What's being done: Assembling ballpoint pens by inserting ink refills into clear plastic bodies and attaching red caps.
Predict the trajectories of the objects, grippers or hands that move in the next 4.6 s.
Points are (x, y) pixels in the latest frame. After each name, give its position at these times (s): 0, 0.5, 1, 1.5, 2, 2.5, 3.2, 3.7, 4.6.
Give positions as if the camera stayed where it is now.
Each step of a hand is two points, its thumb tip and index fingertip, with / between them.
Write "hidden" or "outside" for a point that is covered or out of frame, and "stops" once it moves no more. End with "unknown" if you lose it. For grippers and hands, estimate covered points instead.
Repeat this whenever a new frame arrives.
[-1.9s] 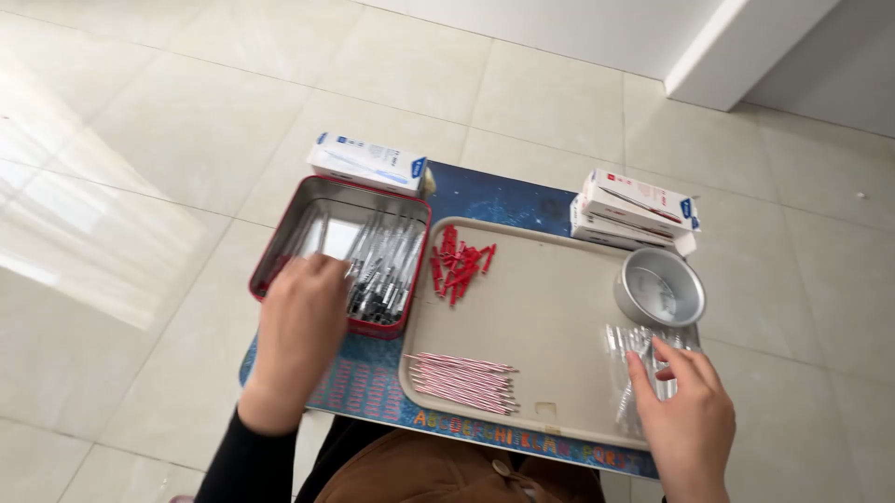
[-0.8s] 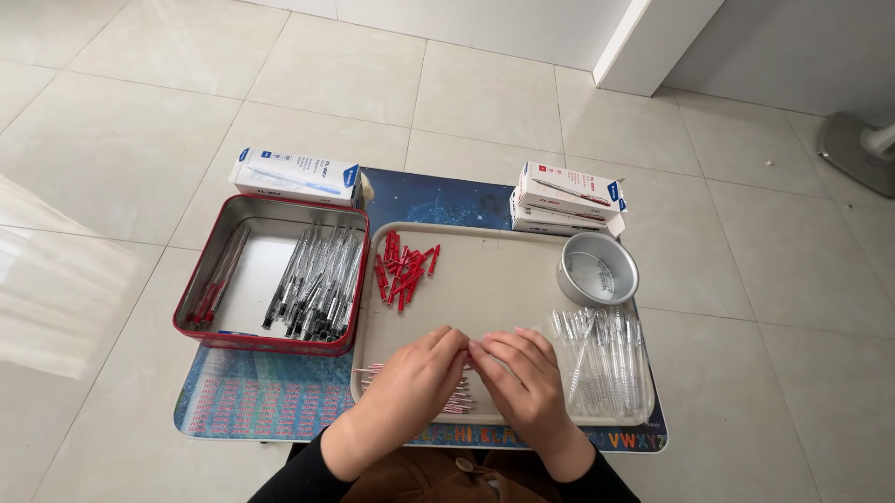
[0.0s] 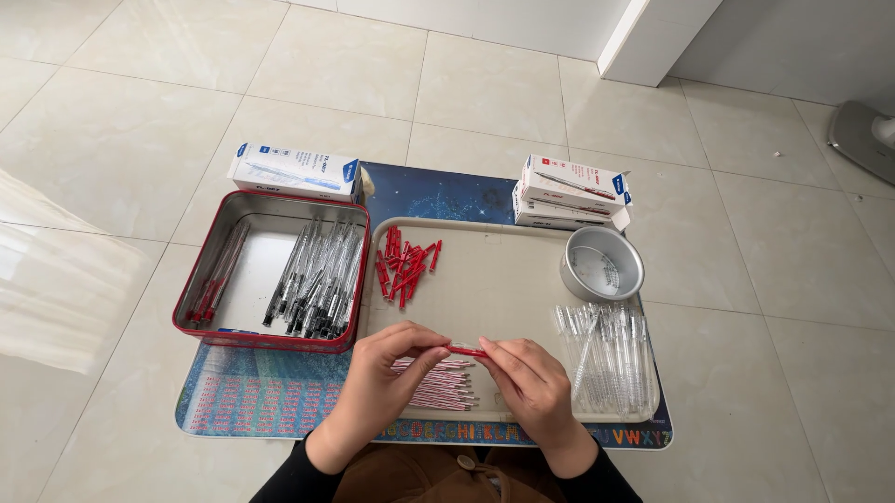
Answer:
red pen cap with clip: (466, 351) (465, 348) (400, 284) (419, 297) stops
clear pen barrel: (484, 354) (486, 350) (478, 339) (485, 334) (539, 315) (559, 340) (620, 278) (608, 358) hidden
red-striped ink refill: hidden hidden hidden (465, 334) (458, 338) (471, 355) (425, 341) (430, 350) (424, 355)
left hand: (447, 353)/(451, 345) (445, 349)/(444, 356) (407, 297)/(401, 303) (450, 330)/(464, 311) (447, 346)/(455, 351) (433, 362)/(440, 365) (365, 373)/(391, 339) (380, 369)/(403, 342) (239, 293)/(246, 277)
right hand: (482, 358)/(483, 339) (491, 353)/(487, 343) (487, 347)/(492, 335) (515, 336)/(496, 328) (517, 325)/(499, 323) (531, 365)/(525, 323) (601, 283)/(614, 274) (600, 343)/(608, 364) (542, 345)/(556, 362)

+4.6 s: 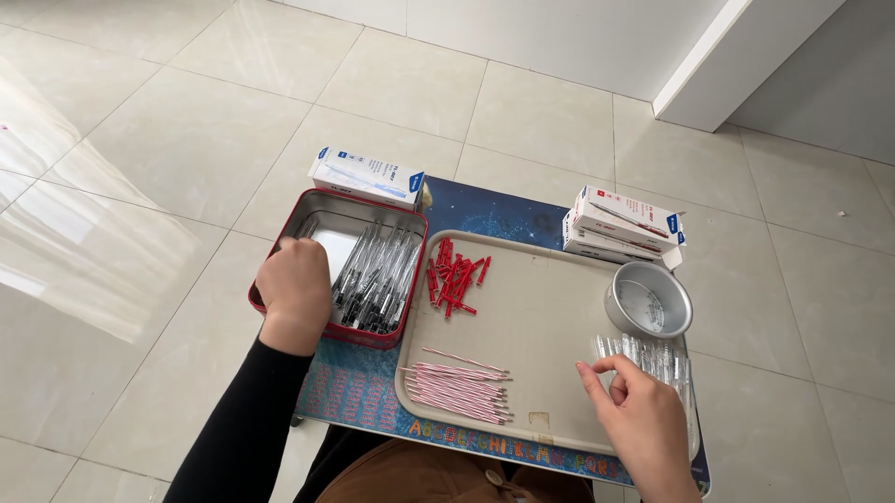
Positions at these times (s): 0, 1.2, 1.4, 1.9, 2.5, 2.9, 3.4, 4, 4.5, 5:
red pen cap with clip: hidden (499, 361) (501, 359) (496, 363) (495, 362) (493, 357) (444, 297) hidden hidden hidden
clear pen barrel: (308, 231) (519, 364) (521, 363) (515, 368) (514, 366) (515, 363) (509, 357) (561, 340) (617, 355) (665, 309)
red-striped ink refill: hidden hidden hidden hidden hidden hidden hidden (508, 352) (496, 353) (472, 335)
left hand: (298, 281)/(306, 267) (515, 379)/(511, 350) (485, 360)/(485, 355) (481, 368)/(484, 353) (483, 366)/(483, 363) (472, 352)/(469, 360) (441, 307)/(440, 315) (496, 352)/(510, 363) (479, 358)/(490, 362) (432, 349)/(464, 325)
right hand: (582, 370)/(594, 390) (528, 369)/(521, 359) (532, 366)/(522, 352) (521, 372)/(519, 354) (520, 373)/(517, 356) (518, 369)/(519, 355) (517, 364)/(518, 355) (545, 345)/(535, 345) (609, 365)/(606, 345) (655, 311)/(655, 322)

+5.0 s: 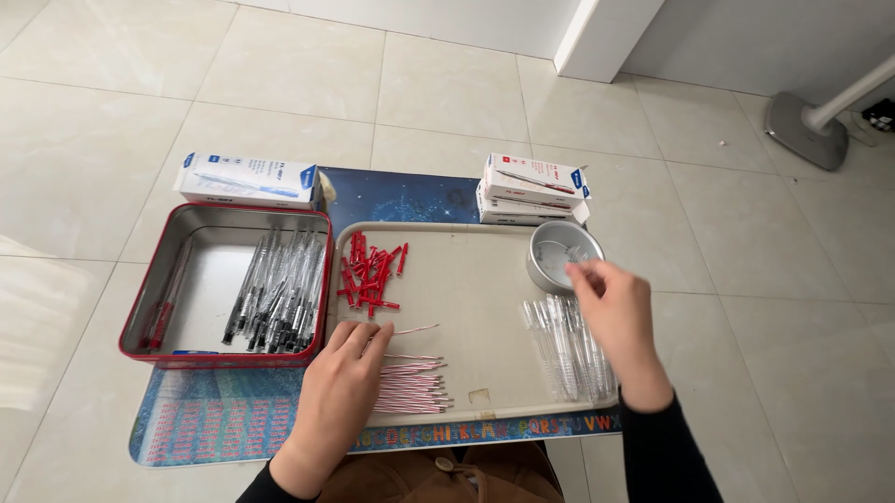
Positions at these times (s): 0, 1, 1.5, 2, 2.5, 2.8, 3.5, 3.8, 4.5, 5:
clear pen barrel: (578, 265) (575, 348) hidden hidden hidden hidden hidden hidden hidden hidden
red-striped ink refill: (399, 331) (409, 371) (386, 367) (386, 367) (386, 367) hidden hidden hidden hidden hidden
red pen cap with clip: hidden (161, 320) (161, 320) hidden hidden hidden (439, 320) (444, 322) (438, 318) (408, 305)
clear pen barrel: hidden (174, 281) (174, 281) (213, 275) (256, 236) (315, 260) (460, 318) (464, 321) (457, 318) (465, 316)
left hand: (357, 356)/(386, 324) (375, 390)/(392, 375) (228, 311)/(228, 300) (187, 327)/(205, 328) (240, 281)/(246, 276) (442, 332)/(444, 339) (423, 333)/(424, 319) (421, 332)/(429, 318) (420, 330)/(416, 333) (384, 317)/(381, 327)
right hand: (568, 269)/(571, 280) (570, 337)/(581, 347) (613, 301)/(615, 305) (527, 297)/(526, 297) (508, 311)/(509, 308) (455, 341)/(445, 315) (459, 342)/(451, 311) (461, 349)/(456, 316) (456, 333)/(454, 316) (465, 333)/(458, 318)

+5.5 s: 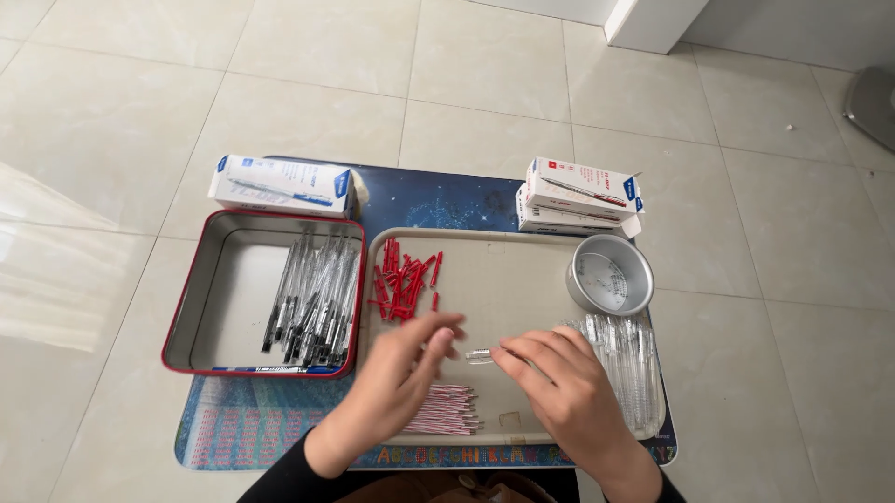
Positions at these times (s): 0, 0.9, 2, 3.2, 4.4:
clear pen barrel: (489, 355) (544, 356) (586, 364) hidden hidden
red-striped ink refill: (478, 354) (427, 361) (438, 371) stops
left hand: (448, 336)/(465, 321) (395, 372)/(422, 351) (417, 390)/(431, 381) (456, 443)/(446, 366) (158, 380)/(153, 337)
right hand: (519, 361)/(496, 354) (552, 369)/(538, 348) (580, 357)/(590, 374) (704, 351)/(704, 334) (701, 360)/(648, 352)

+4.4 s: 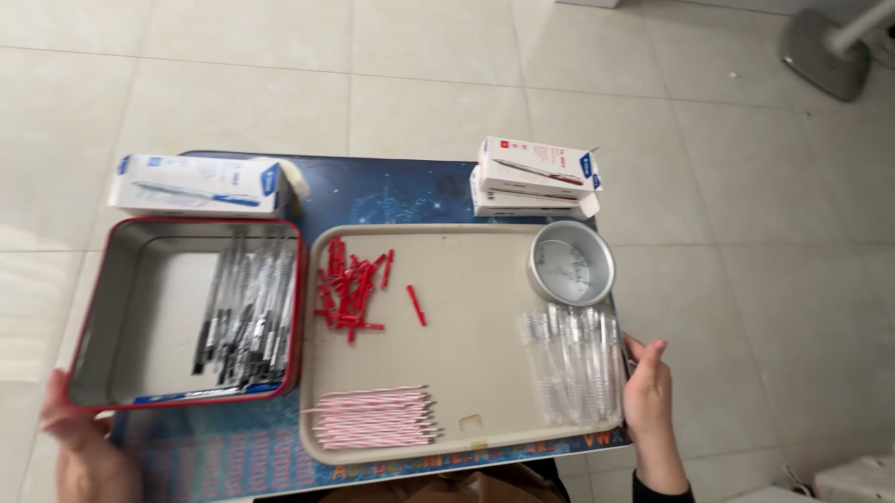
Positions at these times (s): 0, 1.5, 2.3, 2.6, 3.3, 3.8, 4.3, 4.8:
red-striped ink refill: (378, 391) (390, 366) (433, 389) (438, 390) (435, 395) (401, 378) (386, 373) (406, 369)
clear pen barrel: hidden hidden hidden hidden (557, 357) (521, 376) (471, 385) (479, 381)
small metal spring: hidden hidden (488, 397) (478, 402) (459, 402) (430, 386) hidden hidden
left hand: (48, 431)/(57, 373) (373, 375)/(376, 386) (415, 405)/(430, 389) (419, 401)/(434, 388) (410, 404)/(428, 396) (376, 389)/(401, 379) (379, 392)/(399, 372) (384, 373)/(402, 367)
right hand: (661, 340)/(612, 332) (570, 272)/(559, 265) (492, 403)/(487, 383) (484, 407)/(477, 389) (541, 356)/(550, 344) (514, 373)/(515, 375) (472, 388)/(477, 389) (482, 384)/(485, 385)

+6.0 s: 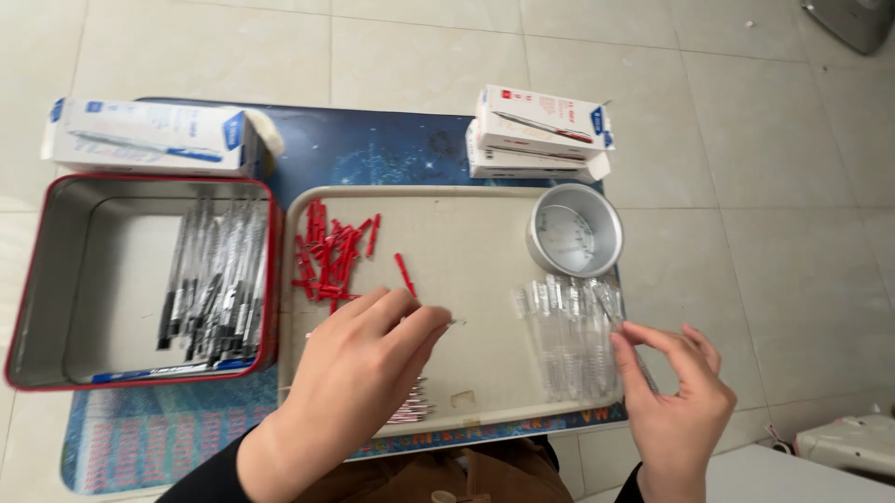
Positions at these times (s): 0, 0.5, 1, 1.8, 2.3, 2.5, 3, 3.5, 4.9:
red pen cap with clip: (406, 274) (406, 274) (406, 274) (406, 274) (406, 274) (397, 256) (448, 338) (457, 369) (440, 373)
red-striped ink refill: (449, 323) (500, 231) (494, 258) (438, 342) hidden hidden hidden hidden hidden
clear pen barrel: (625, 342) (633, 338) (603, 345) (489, 349) (496, 360) (530, 367) (506, 360) (486, 369) (472, 376)
left hand: (439, 322)/(436, 324) (524, 238)/(521, 254) (491, 282)/(543, 247) (394, 347)/(428, 331) (428, 396)/(468, 355) (394, 291)/(420, 253) (439, 344)/(439, 341) (416, 372)/(439, 365) (398, 380)/(421, 344)
right hand: (616, 337)/(629, 332) (626, 340)/(634, 338) (589, 342)/(595, 338) (490, 357)/(491, 345) (502, 380)/(502, 364) (517, 379)/(525, 363) (505, 374)/(508, 354) (490, 378)/(490, 361) (472, 381)/(466, 368)

